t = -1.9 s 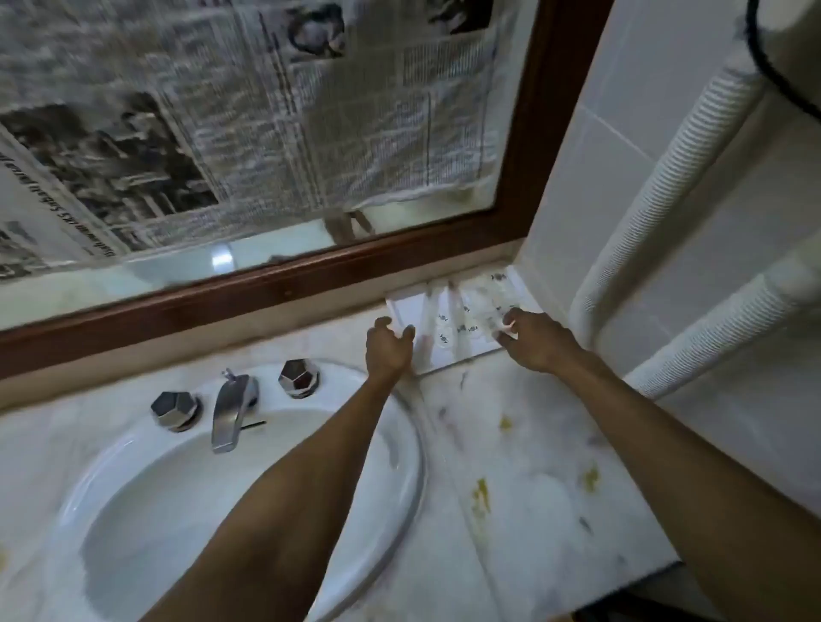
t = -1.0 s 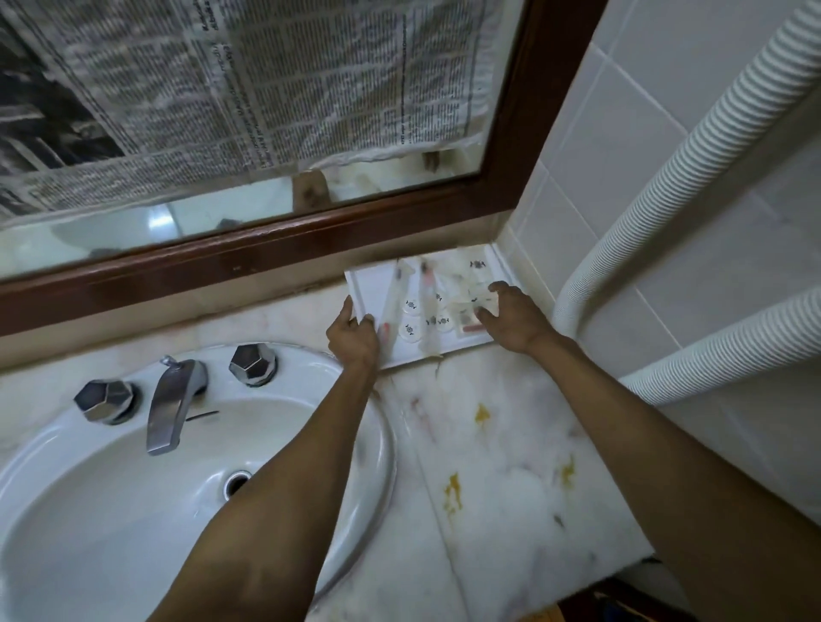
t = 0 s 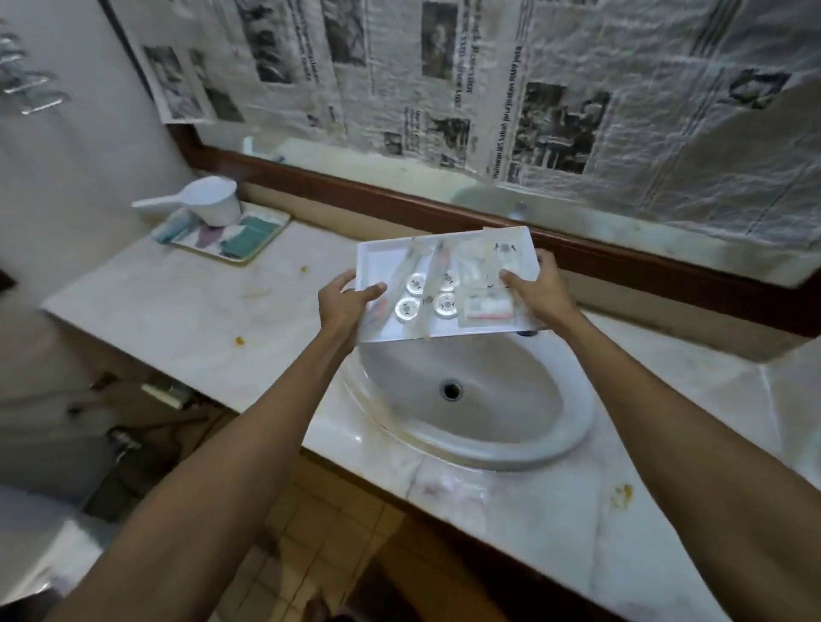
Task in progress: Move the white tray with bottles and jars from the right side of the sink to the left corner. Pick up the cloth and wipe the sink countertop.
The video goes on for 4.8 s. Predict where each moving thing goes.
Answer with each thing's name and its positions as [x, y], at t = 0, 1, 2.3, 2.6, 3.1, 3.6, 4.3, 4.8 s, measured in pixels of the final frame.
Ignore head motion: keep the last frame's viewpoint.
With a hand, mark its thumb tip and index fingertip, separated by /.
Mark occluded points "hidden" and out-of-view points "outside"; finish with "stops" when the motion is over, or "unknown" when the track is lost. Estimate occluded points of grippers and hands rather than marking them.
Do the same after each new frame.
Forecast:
white tray with toiletries: [448, 285] [141, 276] [128, 294] stops
green cloth: [249, 237] [249, 237] [249, 237] [249, 237] [249, 237] [249, 237] [247, 221] [302, 236]
left hand: [388, 288]/[365, 275] [60, 281]/[38, 281] [102, 320]/[54, 317] [101, 315]/[64, 314] [113, 269]/[94, 260] [237, 232]/[226, 228] [240, 217]/[244, 215] [293, 226]/[294, 224]
right hand: [501, 273]/[525, 257] [155, 245]/[185, 241] [141, 290]/[163, 257] [144, 283]/[154, 252] [172, 243]/[185, 234] [263, 231]/[278, 227] [280, 227]/[289, 224] [347, 247]/[357, 244]

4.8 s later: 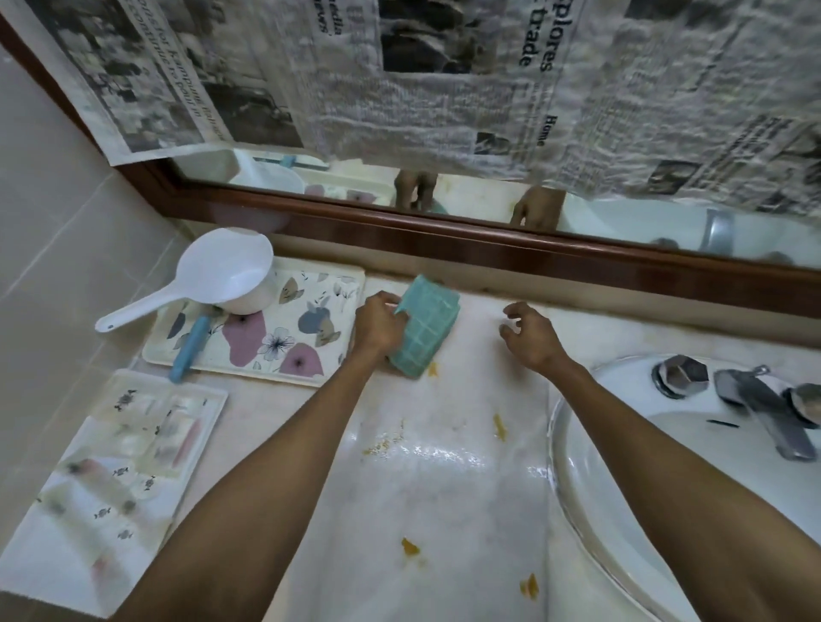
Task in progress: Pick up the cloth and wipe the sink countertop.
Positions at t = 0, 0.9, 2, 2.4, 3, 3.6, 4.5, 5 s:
green cloth: [425, 324] [429, 352] [461, 359] [505, 337] [533, 347] [504, 424] [394, 403] [333, 433]
left hand: [406, 310]/[398, 301] [451, 372]/[456, 344] [477, 376]/[489, 352] [532, 339]/[520, 311] [559, 361]/[560, 334] [522, 452]/[537, 423] [411, 420]/[420, 388] [360, 443]/[359, 407]
right hand: [502, 329]/[507, 315] [500, 341]/[506, 321] [574, 349]/[575, 344] [594, 359]/[589, 353] [602, 389]/[607, 369] [599, 395]/[610, 372] [486, 425]/[498, 403] [457, 445]/[474, 418]

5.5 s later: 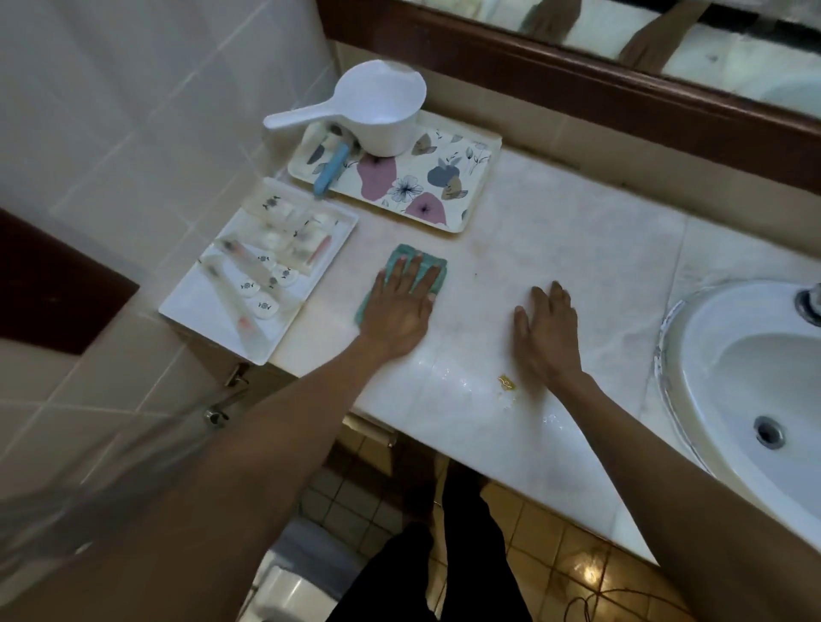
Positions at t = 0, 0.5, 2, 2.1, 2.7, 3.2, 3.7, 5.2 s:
green cloth: [404, 282] [390, 299] [510, 422] [500, 389] [549, 424] [623, 488] [647, 451] outside
left hand: [427, 298]/[430, 268] [418, 308]/[414, 275] [529, 446]/[540, 407] [529, 404]/[528, 365] [576, 442]/[576, 400] [646, 524]/[661, 483] [685, 474]/[676, 427] outside
right hand: [523, 311]/[536, 296] [535, 330]/[542, 306] [724, 436]/[734, 410] [737, 450]/[733, 434] [763, 476]/[747, 461] [761, 475]/[747, 460] [763, 475]/[748, 461] outside

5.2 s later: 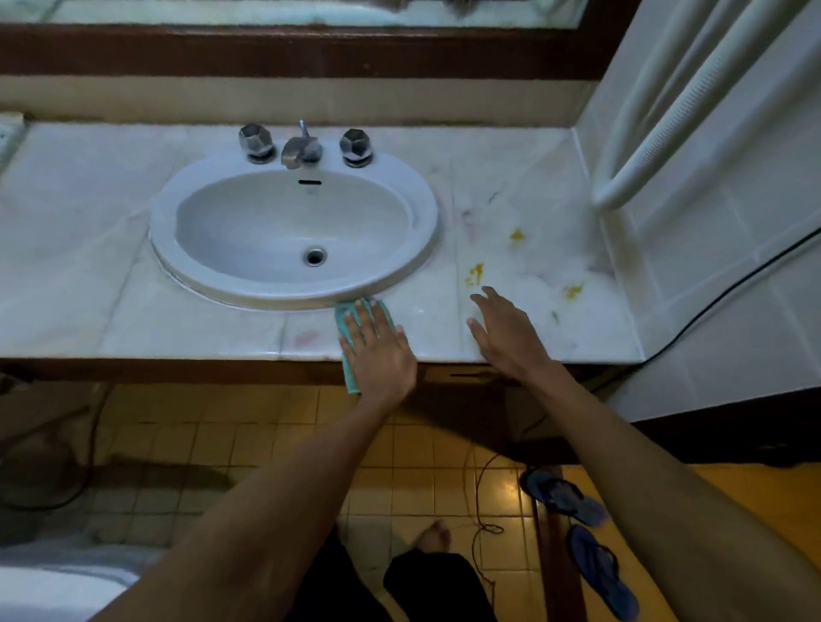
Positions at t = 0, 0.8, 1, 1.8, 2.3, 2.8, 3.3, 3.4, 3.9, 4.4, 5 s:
green cloth: [363, 336] [469, 287] [432, 285] [506, 284] [538, 274] [535, 275] [520, 313] [511, 289] [471, 248] [521, 249] [499, 241]
left hand: [395, 328]/[369, 304] [490, 302]/[495, 272] [445, 304]/[462, 279] [532, 291]/[525, 261] [565, 281]/[562, 255] [556, 290]/[562, 265] [531, 336]/[552, 314] [526, 306]/[538, 283] [494, 254]/[494, 228] [529, 269]/[549, 254] [509, 261]/[526, 241]
right hand: [472, 321]/[476, 297] [522, 321]/[524, 300] [521, 321]/[523, 301] [591, 333]/[615, 313] [602, 348]/[621, 325] [620, 363]/[628, 342] [630, 347]/[630, 336] [620, 340]/[620, 330] [584, 292]/[596, 278] [595, 283]/[605, 268] [583, 278]/[594, 266]

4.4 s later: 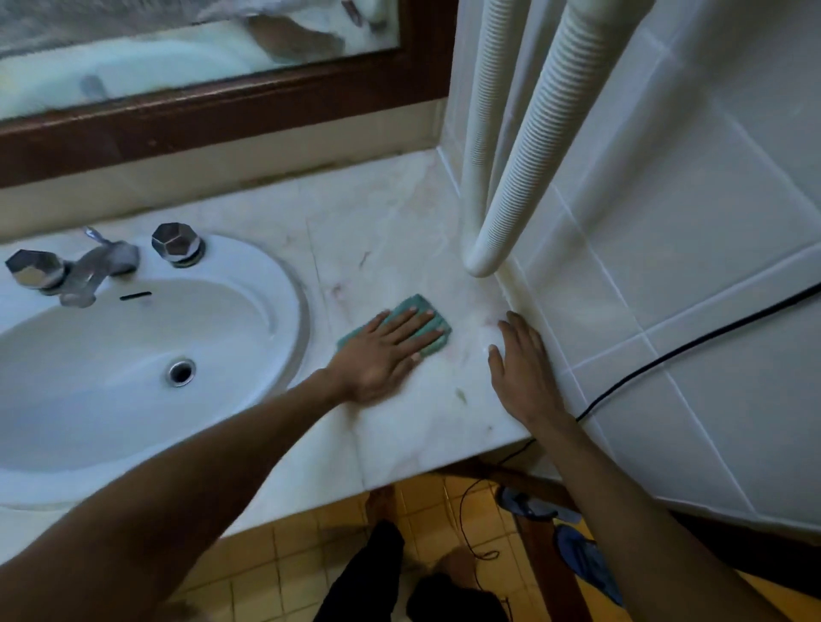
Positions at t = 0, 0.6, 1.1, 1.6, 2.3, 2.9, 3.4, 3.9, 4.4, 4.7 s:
green cloth: [404, 330] [376, 328] [349, 270] [273, 190] [324, 181] [355, 171] [384, 176] [390, 212] [387, 268] [348, 366]
left hand: [418, 353]/[437, 326] [393, 349]/[408, 318] [368, 292]/[373, 262] [291, 198]/[294, 176] [346, 185]/[346, 165] [376, 178]/[381, 157] [399, 188]/[413, 169] [406, 230]/[422, 209] [411, 281]/[413, 252] [375, 384]/[382, 347]
right hand: [495, 347]/[504, 323] [481, 343]/[491, 322] [423, 278]/[435, 261] [405, 231]/[423, 215] [419, 228]/[435, 211] [430, 232]/[446, 215] [436, 235]/[451, 217] [443, 257]/[462, 237] [448, 311]/[466, 289] [437, 364]/[452, 336]

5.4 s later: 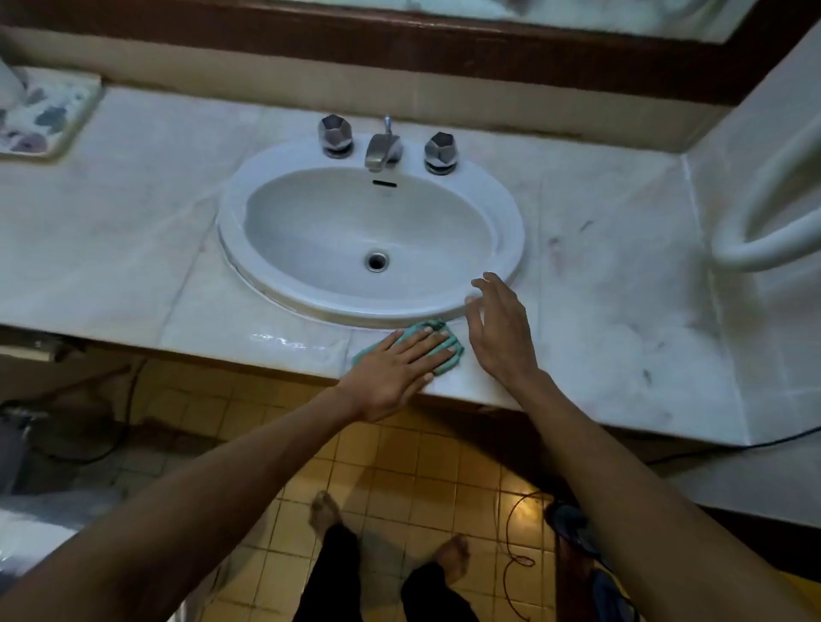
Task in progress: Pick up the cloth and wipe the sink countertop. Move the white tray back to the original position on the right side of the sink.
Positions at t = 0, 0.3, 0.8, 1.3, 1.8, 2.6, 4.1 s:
green cloth: [417, 351] [296, 341] [179, 274] [147, 187] [144, 135] [135, 140] [135, 140]
left hand: [430, 374]/[449, 345] [304, 362]/[326, 332] [188, 287]/[204, 259] [157, 191]/[163, 169] [153, 133]/[158, 119] outside outside
right hand: [474, 301]/[476, 285] [376, 292]/[380, 305] [233, 251]/[250, 242] [195, 179]/[217, 160] [186, 150]/[206, 131] outside outside/[25, 153]

